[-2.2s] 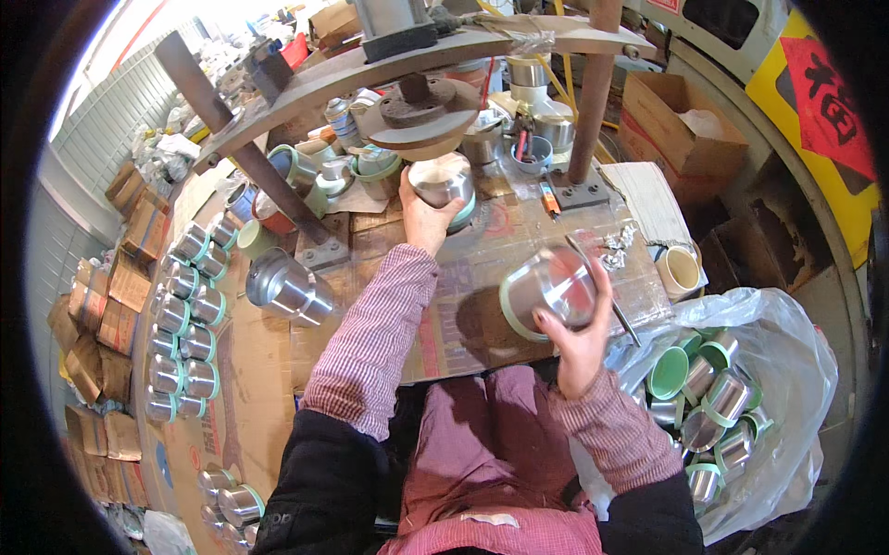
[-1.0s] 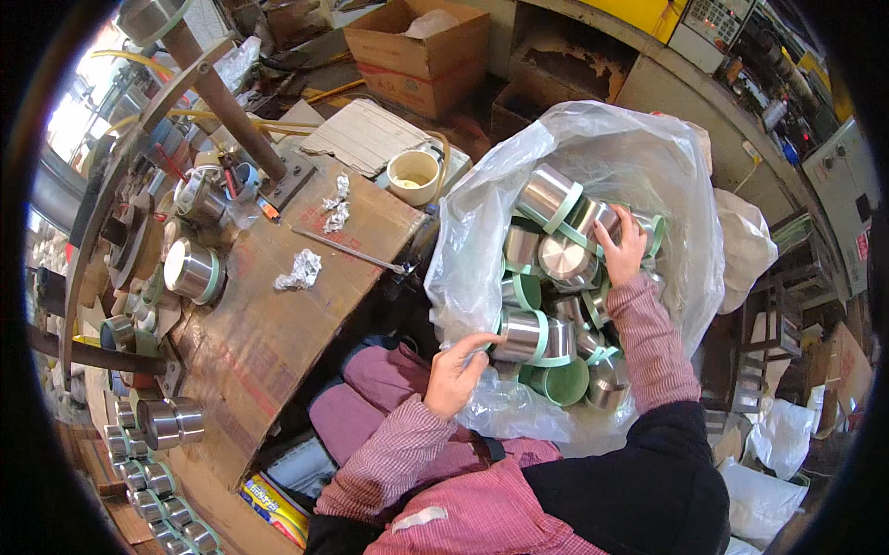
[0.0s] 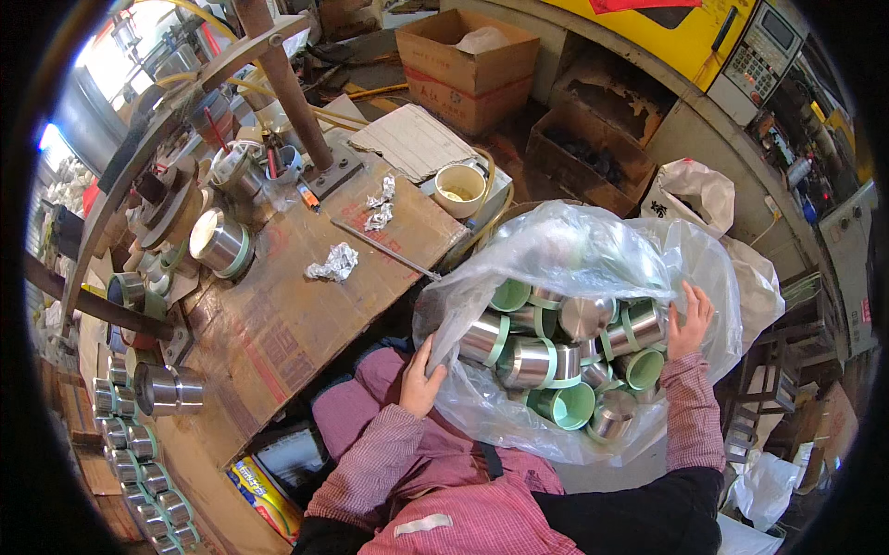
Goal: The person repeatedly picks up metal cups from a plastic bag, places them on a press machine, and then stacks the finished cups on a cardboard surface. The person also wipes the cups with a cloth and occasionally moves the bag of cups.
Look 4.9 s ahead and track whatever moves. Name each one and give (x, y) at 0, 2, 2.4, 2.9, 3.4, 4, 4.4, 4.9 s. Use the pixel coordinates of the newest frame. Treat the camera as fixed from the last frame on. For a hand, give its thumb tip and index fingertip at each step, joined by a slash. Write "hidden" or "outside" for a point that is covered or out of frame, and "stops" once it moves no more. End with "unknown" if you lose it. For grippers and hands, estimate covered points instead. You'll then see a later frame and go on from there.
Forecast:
clear plastic bag of cups: (576, 333) (564, 309) stops
steel cup with green rim: (221, 243) (221, 243) (226, 246) (376, 322) (581, 278) (601, 265) stops
steel cup with green rim: hidden (218, 408) (178, 332) (213, 246) (221, 248) stops
steel cup with green rim: hidden hidden hidden hidden hidden hidden (242, 484) (254, 379)
left hand: (441, 368)/(432, 332) (270, 418)/(208, 380) (221, 329)/(161, 337) (246, 264)/(196, 255) outside/(306, 545) (293, 553)/(270, 535) (245, 508)/(208, 473) (270, 403)/(221, 356)
right hand: (677, 304)/(685, 288) (254, 278)/(259, 228) (220, 260)/(248, 194) (372, 368)/(403, 278) (546, 310)/(582, 266) (451, 343)/(439, 324) (415, 356)/(429, 357) (382, 380)/(399, 382)

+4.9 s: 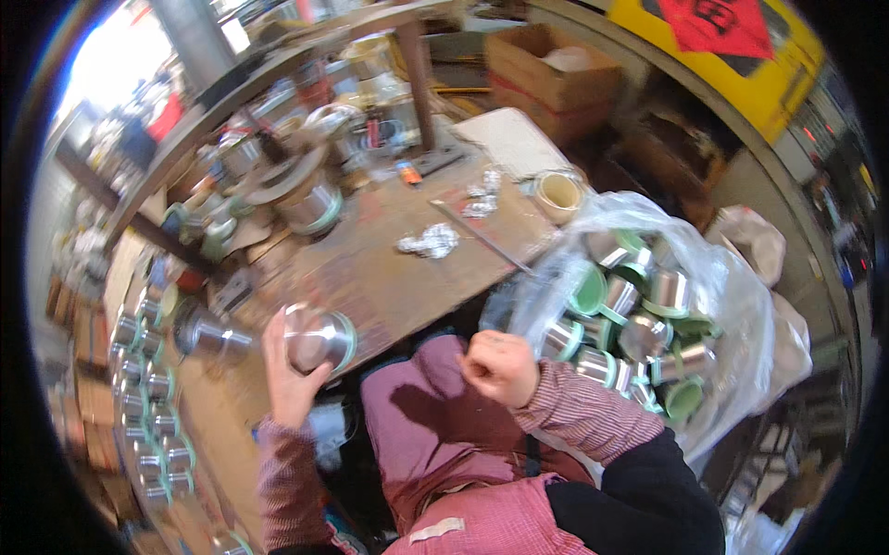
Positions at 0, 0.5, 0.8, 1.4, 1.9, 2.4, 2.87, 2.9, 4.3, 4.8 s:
steel cup with green rim: (311, 204) (311, 204) (311, 204) (344, 202) (658, 328) (659, 336) (663, 350) (642, 339) hidden hidden
steel cup with green rim: (320, 340) (316, 338) (307, 331) (275, 222) (304, 205) (304, 205) (304, 205) (304, 205) (304, 205) (309, 197)
steel cup with green rim: (226, 546) (226, 546) (226, 546) (226, 546) (226, 546) (226, 546) (234, 544) (234, 545) (283, 358) (260, 299)
left hand: (326, 368)/(285, 311) (337, 370)/(268, 321) (320, 360)/(258, 318) (296, 228)/(239, 242) (353, 269)/(294, 239) (258, 452)/(234, 427) (257, 541)/(225, 538) (252, 541)/(219, 540) (323, 381)/(249, 342) (293, 316)/(223, 301)
right hand: (460, 363)/(477, 366) (378, 334)/(392, 330) (340, 237)/(360, 193) (333, 218)/(377, 165) (654, 337)/(691, 312) (666, 342)/(696, 319) (657, 330)/(666, 322) (651, 331)/(659, 322) (370, 261)/(365, 231) (298, 216)/(334, 152)

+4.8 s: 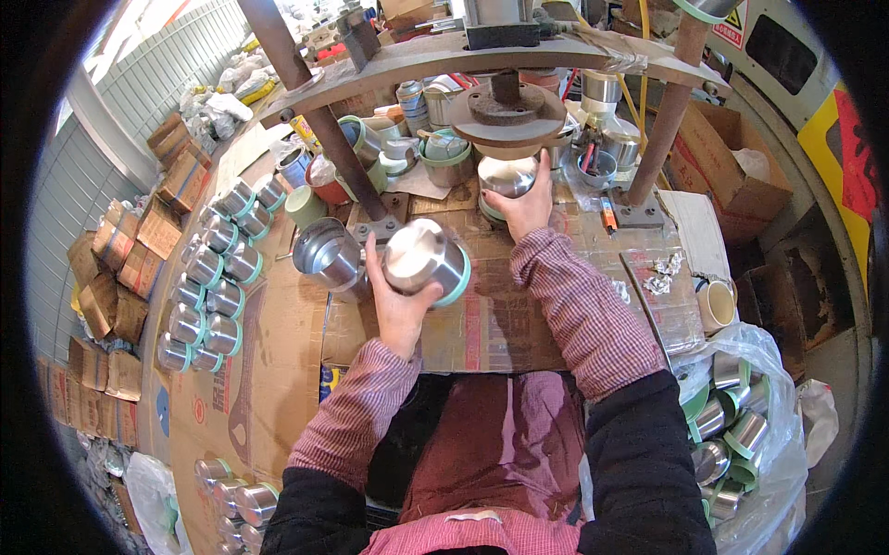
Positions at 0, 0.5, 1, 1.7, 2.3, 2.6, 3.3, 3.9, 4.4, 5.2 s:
steel cup with green rim: (508, 185) (601, 312) (640, 406) (728, 491) hidden hidden hidden hidden hidden hidden
steel cup with green rim: (426, 261) (508, 186) (510, 189) (510, 189) (510, 189) (510, 189) (510, 189) (510, 189) (517, 180) (567, 267)
steel cup with green rim: (304, 552) (304, 552) (304, 552) (304, 552) (304, 552) (306, 544) (289, 491) (376, 395) (426, 243) (510, 193)
left hand: (441, 290)/(372, 236) (520, 202)/(458, 151) (515, 366)/(486, 306) (519, 424)/(532, 416) (350, 512)/(335, 496) (300, 541)/(268, 532) (307, 500)/(253, 498) (391, 438)/(333, 376) (449, 259)/(395, 232) (514, 215)/(474, 182)
right hand: (486, 195)/(547, 155) (574, 342)/(647, 291) (604, 433)/(673, 391) (720, 487)/(747, 481) (633, 396)/(630, 386) (579, 400)/(569, 394) (547, 413)/(537, 407) (539, 288)/(551, 257) (503, 187)/(561, 156) (604, 282)/(589, 258)

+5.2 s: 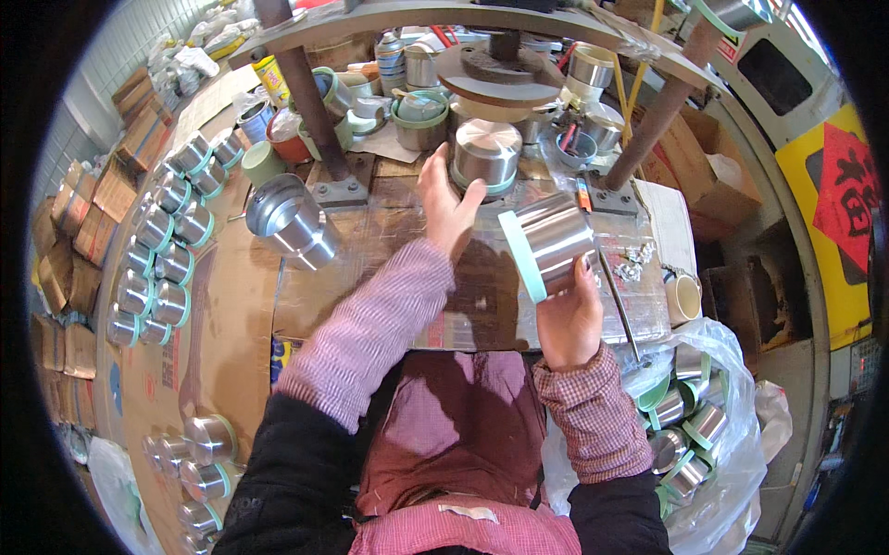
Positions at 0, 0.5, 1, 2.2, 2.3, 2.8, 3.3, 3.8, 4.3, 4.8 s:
steel cup with green rim: (547, 246) (549, 340) (665, 444) (653, 433) stops
steel cup with green rim: (485, 155) (485, 155) (485, 155) (485, 155) (485, 155) (485, 155) (528, 196) (705, 466) (688, 464) hidden
steel cup with green rim: hidden hidden hidden (333, 345) (371, 317) (381, 291) (422, 155) (484, 161) stops
left hand: (488, 186)/(448, 148) (529, 424)/(549, 399) (506, 478)/(487, 470) (325, 369)/(313, 306) (355, 342)/(354, 276) (389, 325)/(324, 247) (440, 177)/(362, 132) (489, 216)/(442, 161) (479, 408)/(485, 399) (334, 470)/(354, 473)
right hand: (582, 264)/(566, 238) (577, 358)/(583, 319) (644, 452)/(686, 435) (530, 395)/(549, 411) (531, 389)/(550, 407) (506, 229)/(536, 200) (510, 204)/(572, 176) (704, 472)/(729, 472) (688, 467)/(716, 460) (575, 394)/(580, 387)

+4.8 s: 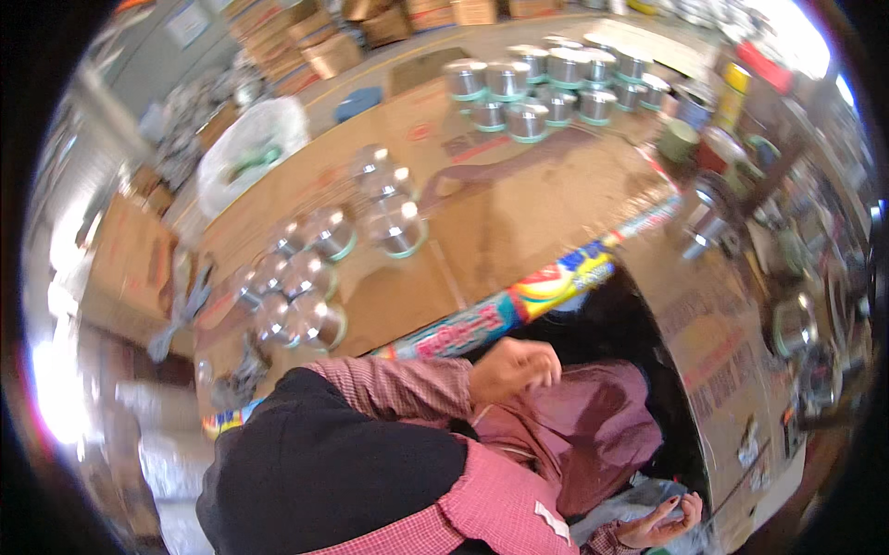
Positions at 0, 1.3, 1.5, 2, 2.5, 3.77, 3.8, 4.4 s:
steel cup with green rim: (792, 325) (792, 325) (792, 325) (792, 325) (792, 325) (772, 421) (768, 430) (698, 529)
steel cup with green rim: hidden (303, 227) (335, 223) (371, 213) (547, 215) (785, 317) (784, 317) (793, 326)
steel cup with green rim: (317, 322) (459, 278) stops
left hand: (544, 364)/(540, 380) (306, 207)/(293, 196) (333, 213)/(322, 197) (376, 231)/(355, 197) (510, 251)/(489, 153) (778, 342)/(791, 269) (778, 341)/(790, 269) (648, 472)/(690, 441)
right hand: (676, 501)/(685, 500) (472, 312)/(454, 286) (487, 311)/(481, 277) (499, 331)/(502, 302) (636, 366)/(639, 388) (752, 421)/(772, 437) (747, 431)/(768, 446) (657, 525)/(686, 544)

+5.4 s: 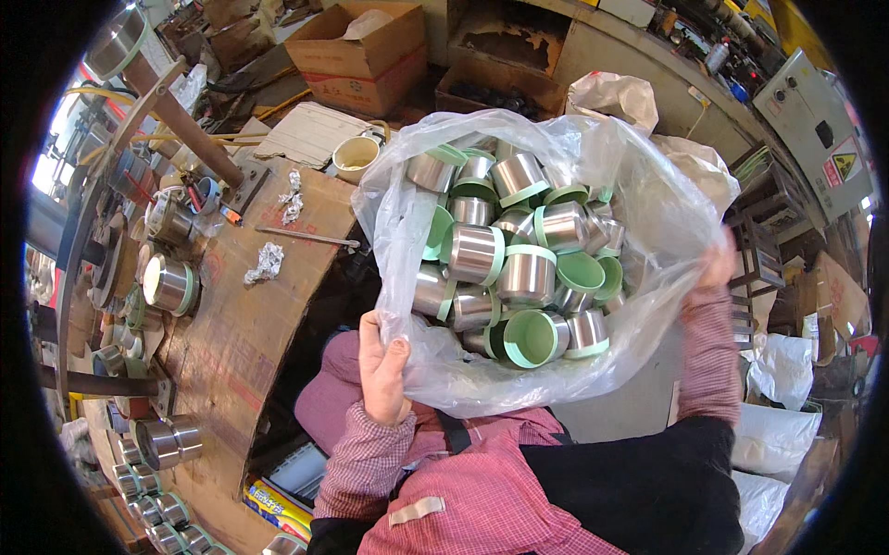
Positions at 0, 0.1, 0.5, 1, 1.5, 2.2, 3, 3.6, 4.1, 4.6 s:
clear plastic bag of cups: (542, 264) (550, 266) (513, 259) (474, 260) stops
steel cup with green rim: (171, 284) (171, 284) (171, 284) (171, 284) (171, 284) (174, 286) (162, 306) (214, 285) (252, 288) (261, 358)
steel cup with green rim: outside outside outside (292, 552) (275, 549) (223, 409) (174, 371) (168, 299) (173, 287) (173, 287)
left hand: (402, 338)/(391, 314) (414, 342)/(403, 318) (412, 362)/(398, 334) (290, 544)/(259, 544) (298, 550)/(250, 552) (252, 415)/(190, 422) (181, 366)/(160, 400) (187, 292)/(143, 324) (228, 331)/(222, 318) (295, 385)/(288, 354)
right hand: (701, 246)/(713, 235) (727, 231)/(737, 220) (646, 214)/(666, 185) (383, 330)/(406, 341) (306, 397)/(321, 388) (187, 301)/(184, 232) (180, 327)/(152, 280) (237, 304)/(229, 235) (296, 273)/(284, 262) (311, 363)/(283, 286)

